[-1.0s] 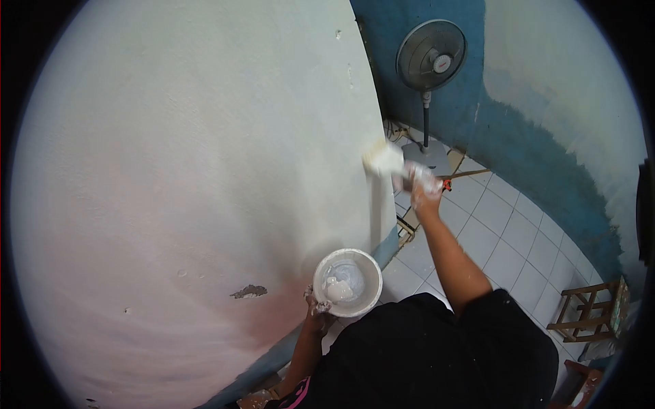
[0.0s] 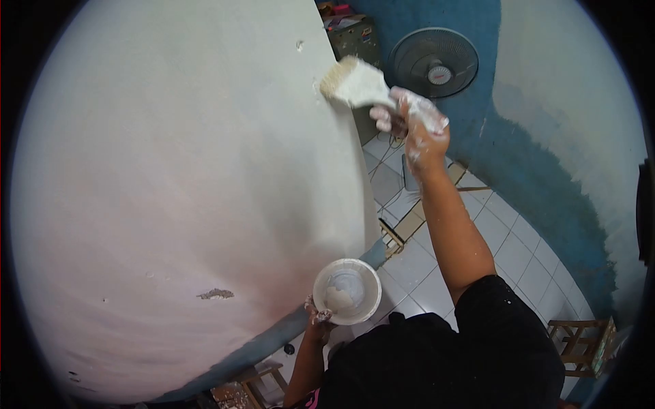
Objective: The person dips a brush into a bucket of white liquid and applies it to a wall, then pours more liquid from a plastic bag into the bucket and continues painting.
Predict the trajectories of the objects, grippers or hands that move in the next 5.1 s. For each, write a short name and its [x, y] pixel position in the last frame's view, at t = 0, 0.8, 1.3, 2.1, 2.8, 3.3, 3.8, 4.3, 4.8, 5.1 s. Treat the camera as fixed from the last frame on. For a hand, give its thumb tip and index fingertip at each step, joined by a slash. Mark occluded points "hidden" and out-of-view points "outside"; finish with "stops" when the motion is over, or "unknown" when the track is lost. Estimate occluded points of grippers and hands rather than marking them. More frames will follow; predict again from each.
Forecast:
white plastic bucket: [347, 291] [338, 303] [331, 312] [332, 318] [365, 279] [365, 283] [364, 292] [367, 301] [378, 294] [387, 295]
paint-covered brush with red handle: [377, 94] [390, 200] [389, 219] [394, 196] [398, 128] hidden [378, 12] [414, 102] [395, 298] [388, 294]
left hand: [329, 313]/[318, 295] [313, 320]/[311, 309] [314, 330]/[304, 317] [312, 325]/[306, 310] [340, 300]/[337, 279] [344, 310]/[331, 286] [346, 322]/[326, 304] [349, 337]/[319, 321] [366, 344]/[305, 309] [384, 340]/[319, 313]
right hand: [408, 108]/[397, 101] [402, 199]/[399, 195] [393, 218]/[393, 214] [400, 198]/[399, 196] [420, 124]/[414, 121] unknown

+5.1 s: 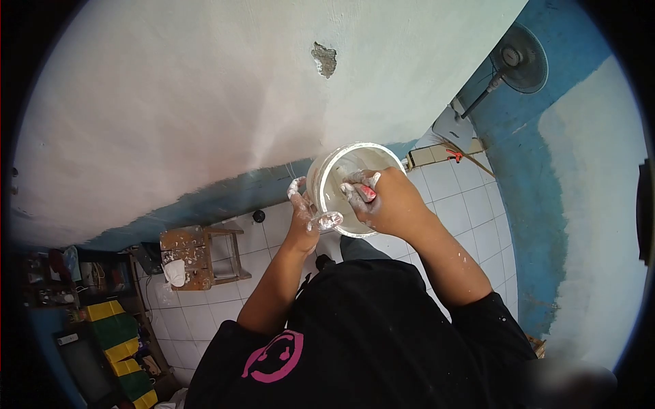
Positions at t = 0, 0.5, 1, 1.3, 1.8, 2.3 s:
white plastic bucket: [356, 189] [374, 159] [408, 109] [408, 108] [407, 114] [403, 121]
paint-covered brush with red handle: [355, 186] [369, 161] [525, 41] outside hidden outside
left hand: [337, 215]/[305, 178] [358, 174]/[327, 153] [390, 113]/[369, 100] [393, 111]/[374, 100] [391, 116]/[370, 106] [388, 126]/[366, 117]
right hand: [350, 197]/[351, 187] [369, 179]/[371, 163] [539, 59]/[533, 46] [542, 13]/[543, 1] unknown

